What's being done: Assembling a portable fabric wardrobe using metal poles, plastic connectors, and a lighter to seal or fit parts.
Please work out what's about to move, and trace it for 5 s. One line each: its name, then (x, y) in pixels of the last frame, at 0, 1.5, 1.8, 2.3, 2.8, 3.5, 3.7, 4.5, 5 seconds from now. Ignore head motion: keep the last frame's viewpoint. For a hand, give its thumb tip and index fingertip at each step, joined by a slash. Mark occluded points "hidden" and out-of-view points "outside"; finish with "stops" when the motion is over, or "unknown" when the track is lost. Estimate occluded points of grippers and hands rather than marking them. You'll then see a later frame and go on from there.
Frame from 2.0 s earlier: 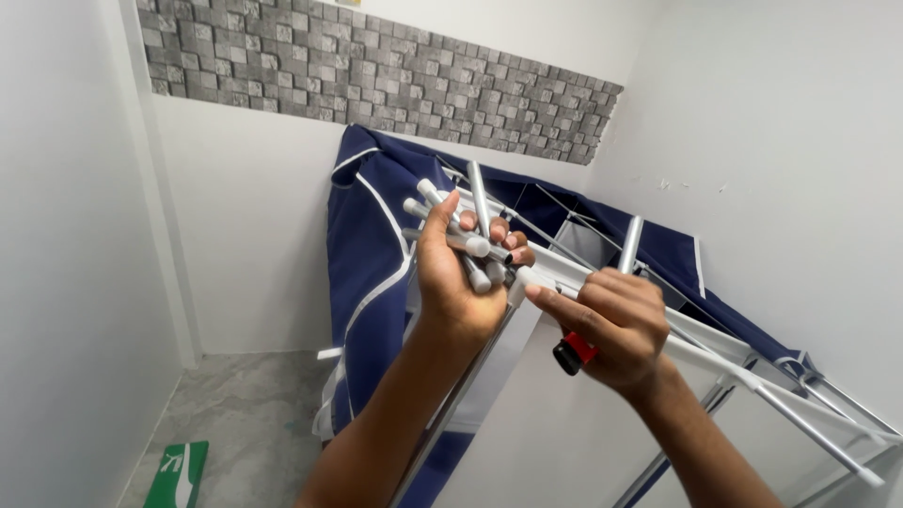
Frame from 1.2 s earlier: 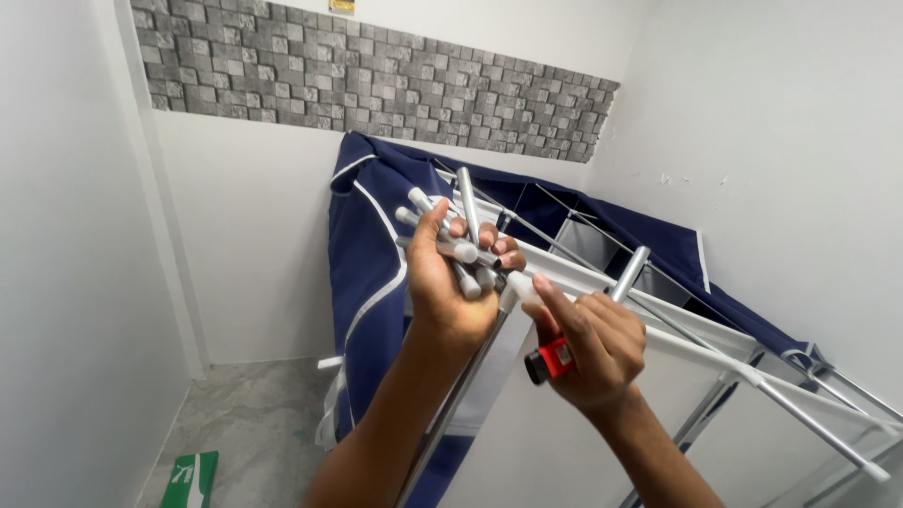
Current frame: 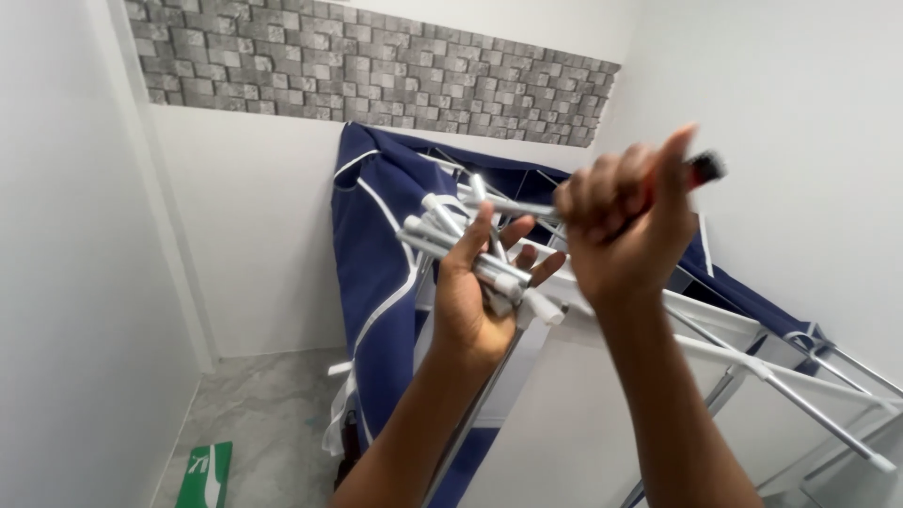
bundle of short metal poles: (463, 251) outside outside (413, 494) (550, 470) outside outside outside hidden
red lighter: (680, 176) outside outside outside outside outside outside outside hidden
left hand: (478, 209)/(495, 220) (416, 507)/outside outside (442, 499)/(424, 497) (581, 486)/(565, 489) outside outside outside outside
right hand: (700, 144)/(641, 219) outside outside outside outside/(560, 485) outside outside outside outside

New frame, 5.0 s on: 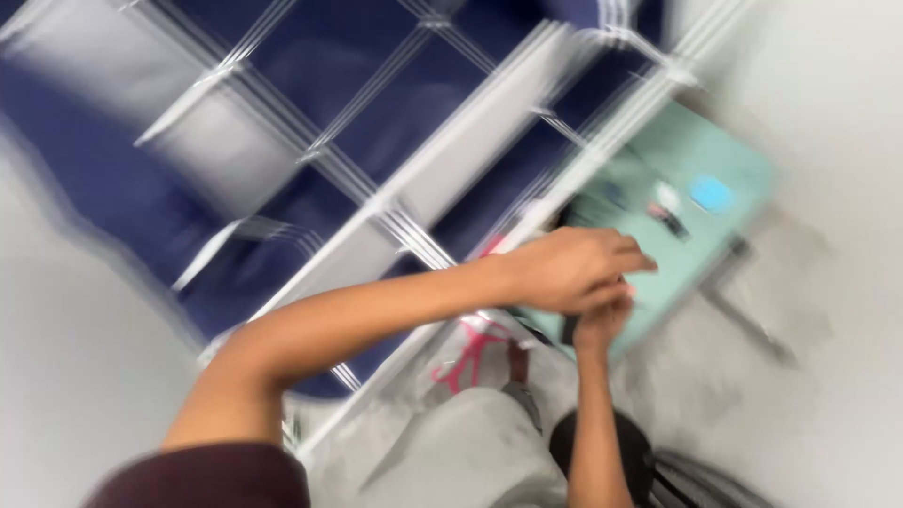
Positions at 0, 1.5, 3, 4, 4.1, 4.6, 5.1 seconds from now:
left hand: (623, 291)/(650, 267) outside unknown
right hand: (605, 285)/(601, 270) outside unknown

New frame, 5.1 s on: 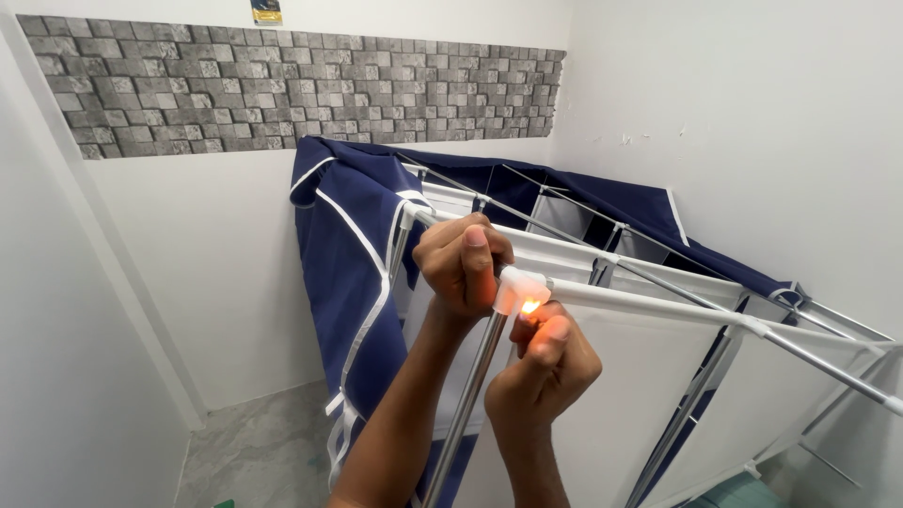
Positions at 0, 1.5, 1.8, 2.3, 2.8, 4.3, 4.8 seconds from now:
red lighter: (529, 326) (535, 329) (533, 332) (535, 325) (541, 329) (546, 334) (548, 324)
right hand: (563, 320)/(521, 339) (557, 319)/(537, 330) (550, 321)/(536, 321) (550, 318)/(540, 319) (556, 325)/(545, 321) (560, 332)/(549, 323) (560, 320)/(550, 315)

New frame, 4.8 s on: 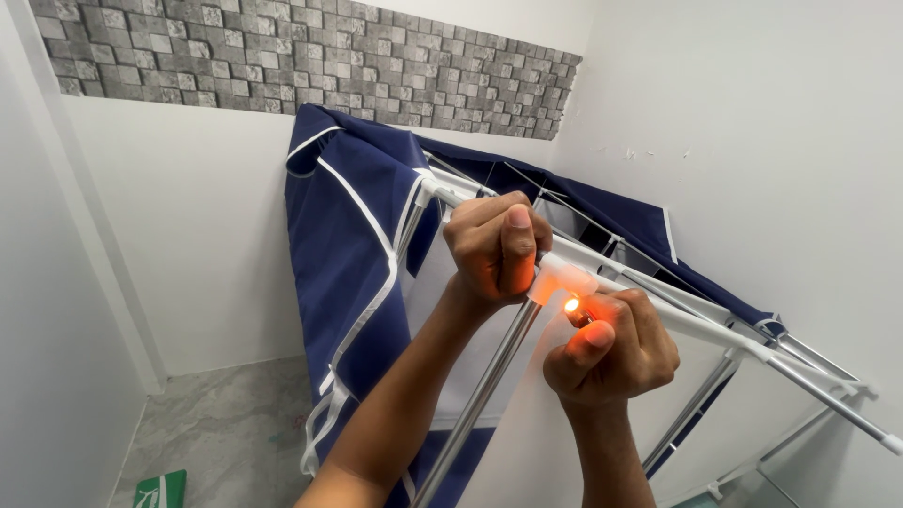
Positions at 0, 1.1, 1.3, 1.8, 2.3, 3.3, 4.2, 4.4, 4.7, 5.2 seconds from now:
red lighter: (583, 320) (633, 320) (655, 309) (643, 305) (645, 284) (650, 272) (644, 287) (645, 294) (638, 301) (635, 299)
left hand: (516, 206)/(533, 245) (506, 211)/(526, 250) (506, 208)/(529, 246) (503, 206)/(523, 247) (505, 208)/(525, 247) (499, 203)/(523, 245) (494, 196)/(518, 238) stops
right hand: (603, 317)/(583, 311) (551, 294)/(570, 269) (553, 305)/(589, 258) (556, 293)/(568, 253) (559, 300)/(554, 274) (578, 280)/(565, 268) (559, 275)/(561, 260) (556, 271)/(561, 259) stops

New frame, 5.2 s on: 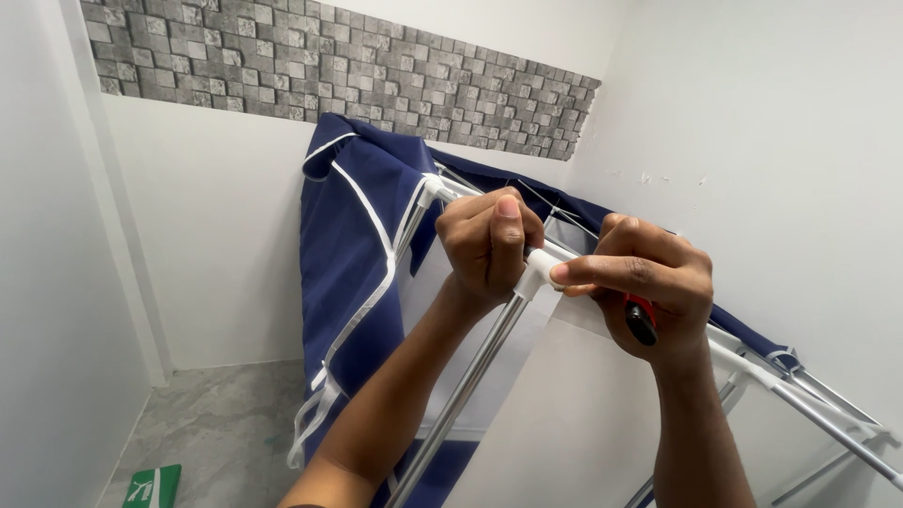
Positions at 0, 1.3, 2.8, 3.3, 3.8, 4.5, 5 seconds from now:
red lighter: (639, 316) (669, 354) (665, 361) (640, 374) (650, 374) (714, 402) (674, 468)
left hand: (502, 199)/(526, 244) (556, 304)/(554, 271) (557, 300)/(554, 270) (555, 295)/(553, 265) (554, 297)/(554, 267) (546, 288)/(541, 260) (534, 216)/(576, 207)
right hand: (560, 279)/(564, 268) (575, 295)/(606, 278) (578, 297)/(599, 276) (575, 292)/(593, 274) (574, 295)/(598, 275) (638, 359)/(690, 322) unknown

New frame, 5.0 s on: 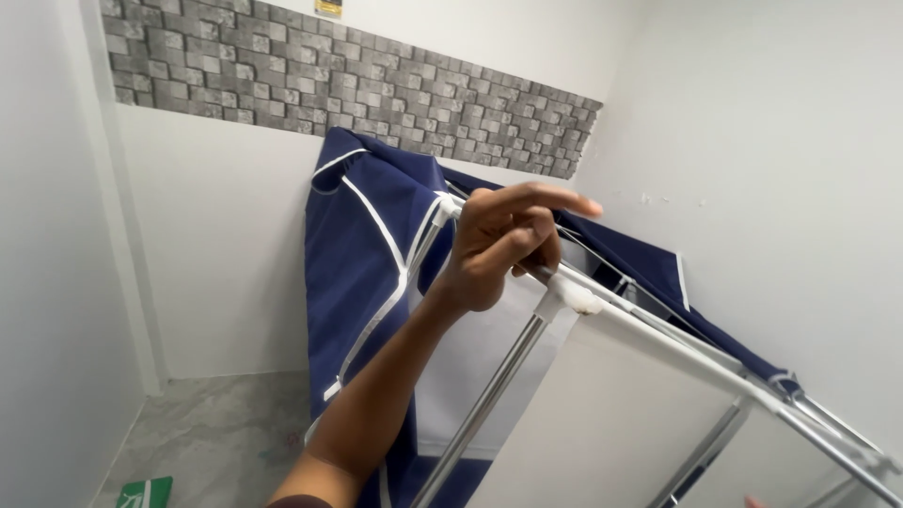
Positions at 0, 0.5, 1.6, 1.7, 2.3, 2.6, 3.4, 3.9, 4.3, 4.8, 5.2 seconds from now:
red lighter: (675, 486) outside (731, 348) (729, 344) (654, 368) (646, 369) (624, 364) (632, 356) (666, 356) (634, 367) (644, 357)
left hand: (544, 232)/(583, 224) (550, 227)/(578, 208) (566, 195)/(576, 217) (567, 194)/(576, 218) (571, 203)/(573, 229) (556, 206)/(560, 233) (545, 218)/(542, 252) (546, 221)/(543, 253) (540, 219)/(545, 248) stops

